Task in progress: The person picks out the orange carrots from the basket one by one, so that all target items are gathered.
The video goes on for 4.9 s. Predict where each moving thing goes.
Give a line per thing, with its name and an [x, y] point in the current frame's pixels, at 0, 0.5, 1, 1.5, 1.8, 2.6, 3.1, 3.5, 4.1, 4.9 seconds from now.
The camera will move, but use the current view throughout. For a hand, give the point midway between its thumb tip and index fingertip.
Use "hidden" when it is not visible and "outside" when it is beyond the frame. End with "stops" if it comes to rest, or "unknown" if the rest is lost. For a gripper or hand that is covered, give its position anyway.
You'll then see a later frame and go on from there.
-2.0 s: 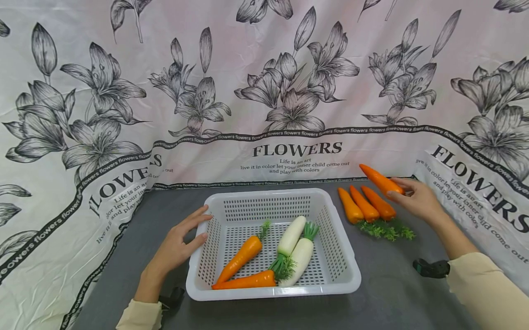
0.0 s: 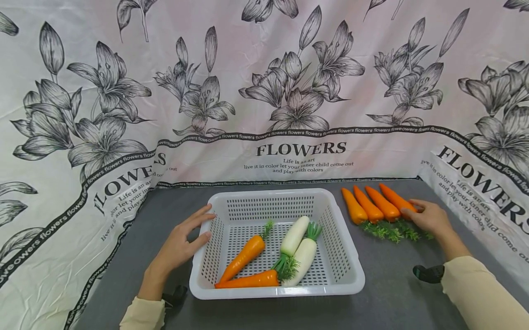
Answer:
light orange carrot with green leaves: [246, 257] [246, 257] [246, 257] [246, 257] [246, 257] [243, 256] [251, 233] [296, 185] [388, 175] [414, 198]
right hand: [409, 204] [406, 191] [342, 170] [279, 200] [258, 227] [256, 249] [265, 228] [314, 186] [398, 179] [425, 201]

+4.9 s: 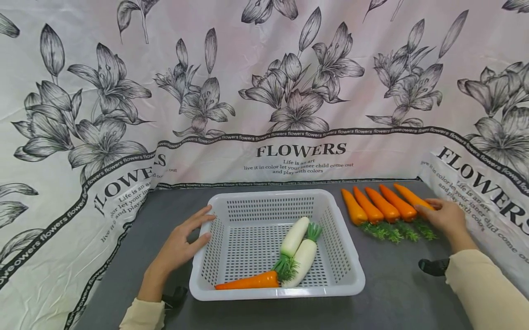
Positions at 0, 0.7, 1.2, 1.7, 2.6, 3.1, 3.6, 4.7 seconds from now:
orange carrot with green leaves: [251, 282] [251, 282] [251, 282] [251, 282] [251, 282] [251, 282] [251, 282] [256, 248]
right hand: [425, 202] [424, 206] [399, 171] [314, 177] [262, 248] [260, 272] [261, 279] [268, 246]

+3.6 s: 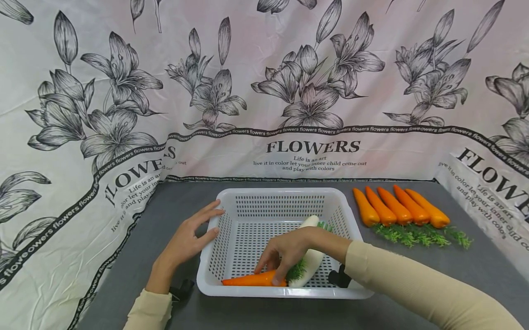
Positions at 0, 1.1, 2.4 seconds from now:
orange carrot with green leaves: [259, 280] [264, 246] [366, 185]
right hand: [269, 277] [277, 245] [376, 190]

